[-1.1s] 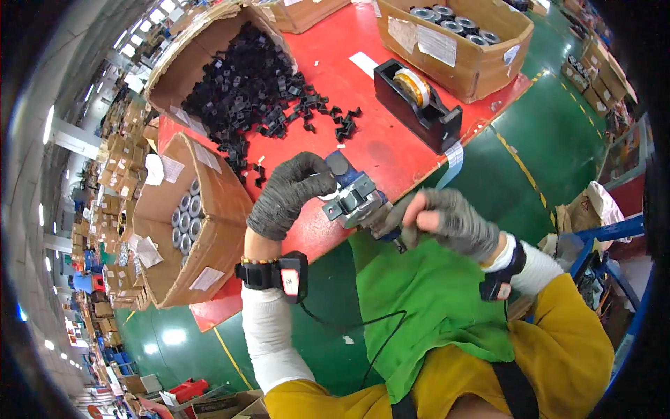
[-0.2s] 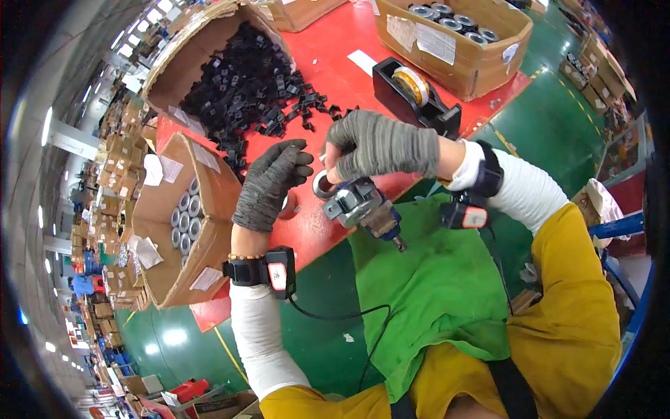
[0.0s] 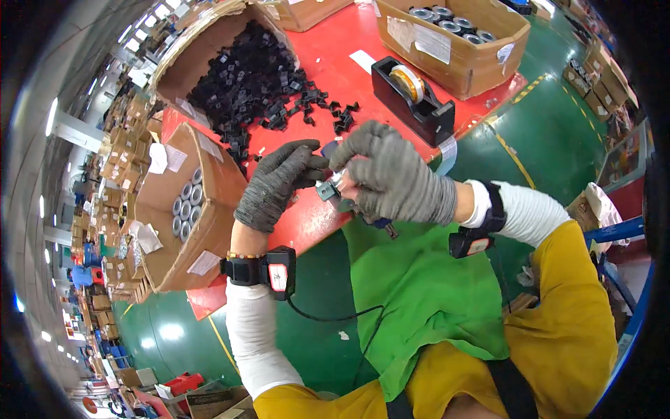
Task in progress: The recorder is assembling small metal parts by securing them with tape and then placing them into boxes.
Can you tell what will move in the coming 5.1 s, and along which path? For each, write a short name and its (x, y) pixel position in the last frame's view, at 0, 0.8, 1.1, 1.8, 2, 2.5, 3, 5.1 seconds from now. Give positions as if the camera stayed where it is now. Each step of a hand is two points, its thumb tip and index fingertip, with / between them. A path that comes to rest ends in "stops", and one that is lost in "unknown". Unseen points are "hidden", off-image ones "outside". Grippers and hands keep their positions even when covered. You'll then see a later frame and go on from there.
silver metal ring part: (342, 193) (347, 187) (341, 185) (469, 35) (471, 23) hidden hidden hidden
silver metal ring part: hidden hidden hidden (323, 175) (323, 175) (323, 175) (323, 171) (342, 188)
metal vise handle: hidden (386, 231) (394, 226) (410, 222) (410, 222) (410, 222) (410, 222) (389, 230)
left hand: (305, 150)/(315, 145) (345, 182)/(334, 167) (336, 186)/(317, 179) (402, 123)/(362, 71) (323, 169)/(294, 143) (276, 236)/(264, 222) (331, 197)/(327, 179) (343, 204)/(322, 181)
right hand: (352, 197)/(348, 184) (387, 257)/(381, 239) (402, 234)/(410, 215) (470, 39)/(459, 24) (469, 24)/(465, 16) (465, 48)/(460, 45) (508, 49)/(499, 38) (393, 244)/(392, 226)

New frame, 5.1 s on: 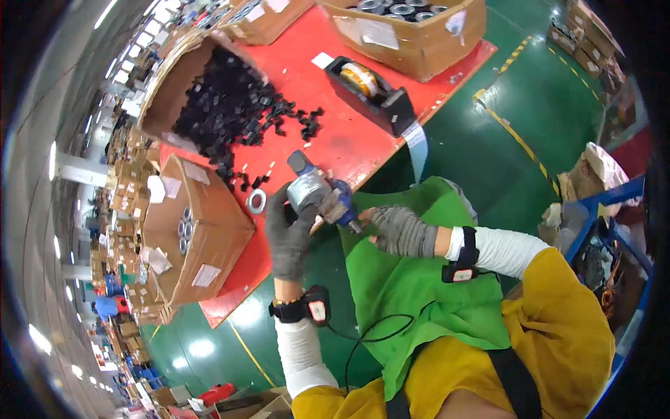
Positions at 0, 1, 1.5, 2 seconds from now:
left hand: (311, 207)/(290, 189) (425, 152)/(420, 145) (425, 148)/(419, 139) (433, 184)/(428, 170)
right hand: (372, 237)/(370, 220) (433, 147)/(434, 132) (426, 142)/(426, 131) (435, 149)/(439, 139)

